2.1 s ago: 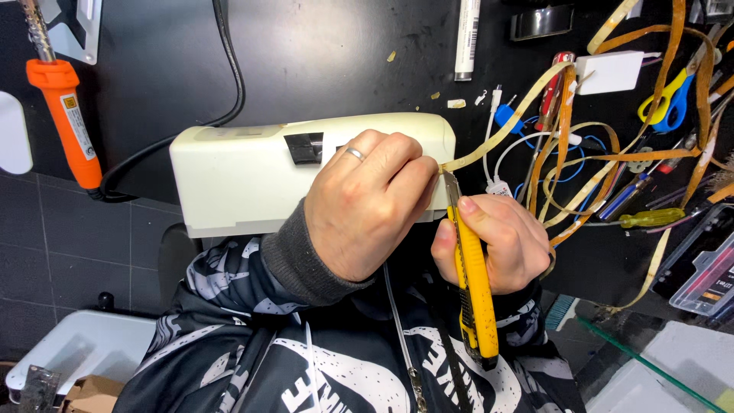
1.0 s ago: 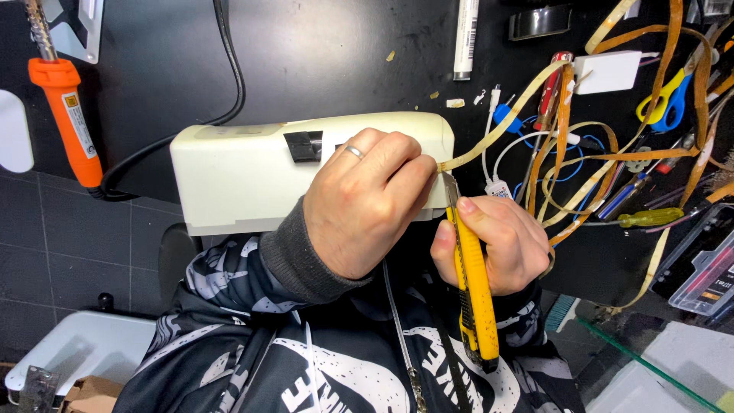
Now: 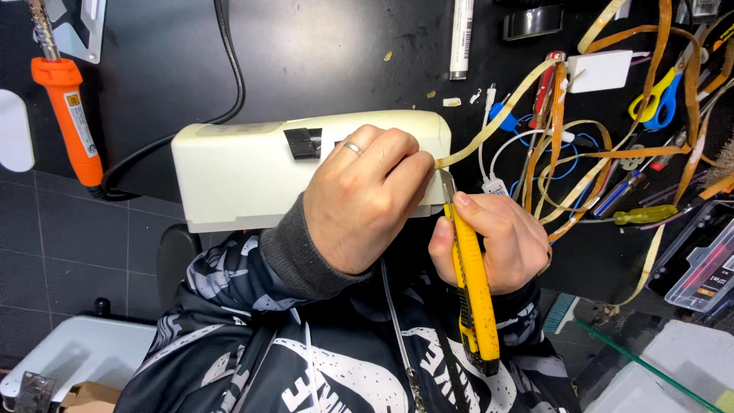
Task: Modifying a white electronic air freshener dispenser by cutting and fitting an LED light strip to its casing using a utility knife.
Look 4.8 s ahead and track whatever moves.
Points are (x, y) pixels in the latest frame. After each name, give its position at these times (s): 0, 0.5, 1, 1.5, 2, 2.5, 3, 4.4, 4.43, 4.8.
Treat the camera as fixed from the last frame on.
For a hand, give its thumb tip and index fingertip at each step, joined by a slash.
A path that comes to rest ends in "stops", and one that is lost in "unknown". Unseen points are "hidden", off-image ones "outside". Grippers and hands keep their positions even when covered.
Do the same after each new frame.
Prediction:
yellow utility knife: (471, 275) (473, 274) (473, 275) (471, 273) (475, 267) (485, 260) (497, 260) (485, 248) stops
yellowish LED light strip: (542, 67) (545, 65) (547, 66) (545, 65) (555, 63) (568, 61) (586, 70) (530, 78) stops
left hand: (417, 156)/(412, 176) (419, 157)/(413, 176) (422, 157)/(415, 176) (421, 156)/(416, 173) (429, 156)/(421, 170) (435, 161)/(449, 154) (447, 166)/(442, 171) (430, 177)/(449, 163) stops
right hand: (448, 218)/(459, 200) (450, 219)/(461, 200) (448, 220)/(460, 200) (448, 221)/(460, 203) (451, 224)/(472, 208) (457, 225)/(486, 206) (461, 221)/(494, 204) (451, 190)/(481, 200) stops

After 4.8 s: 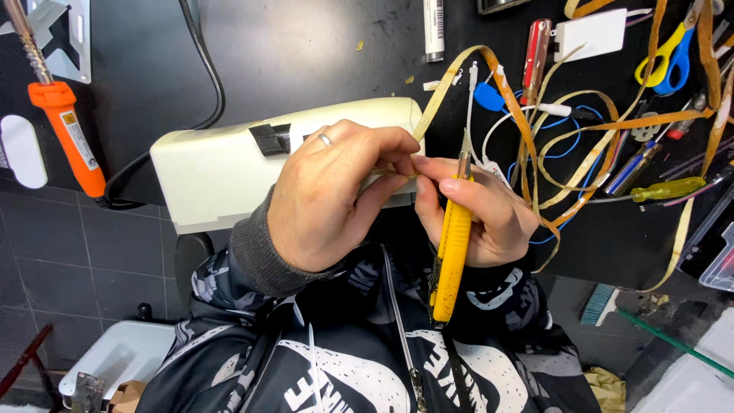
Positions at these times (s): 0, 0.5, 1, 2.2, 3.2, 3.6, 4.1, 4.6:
yellow utility knife: (454, 235) (461, 237) (455, 239) (478, 244) (461, 235) (462, 237) (458, 240) (460, 244)
yellowish LED light strip: (485, 50) (485, 52) (482, 55) (506, 27) (479, 13) stops
left hand: (396, 166)/(409, 152) (392, 166)/(407, 153) (395, 165)/(407, 157) (395, 154)/(406, 139) (382, 143)/(395, 137) (391, 131)/(389, 147) stops
right hand: (420, 178)/(446, 185) (419, 180)/(450, 176) (417, 178)/(446, 173) (446, 188)/(463, 173) (431, 184)/(452, 172) (432, 187)/(452, 175) (432, 190)/(452, 178) (428, 193)/(448, 179)

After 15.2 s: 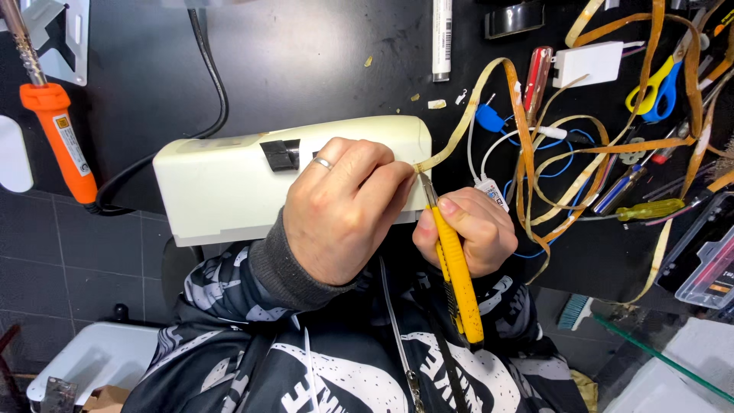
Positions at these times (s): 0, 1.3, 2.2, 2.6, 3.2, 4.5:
yellowish LED light strip: (507, 63) (509, 55) (506, 57) (506, 62) (513, 62) (524, 67)
left hand: (404, 166)/(402, 175) (407, 162)/(404, 169) (408, 164)/(405, 170) (411, 162)/(401, 172) (414, 159)/(403, 175) (418, 163)/(406, 172)

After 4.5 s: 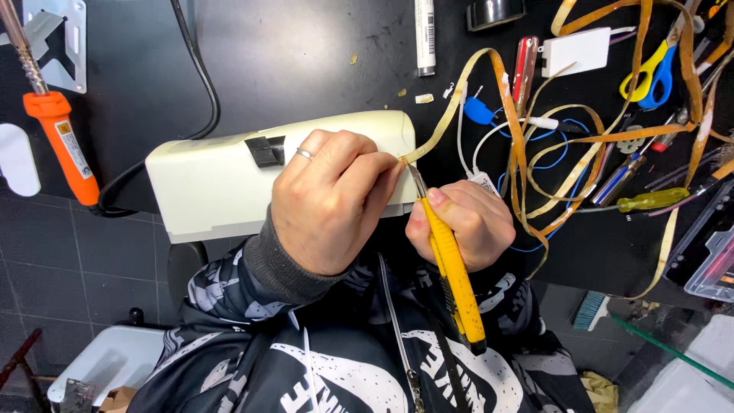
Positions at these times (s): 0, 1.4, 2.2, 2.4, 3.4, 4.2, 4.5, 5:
yellowish LED light strip: (493, 54) (477, 42) (477, 43) (480, 44) (484, 45) (488, 47) (493, 49) (496, 54)

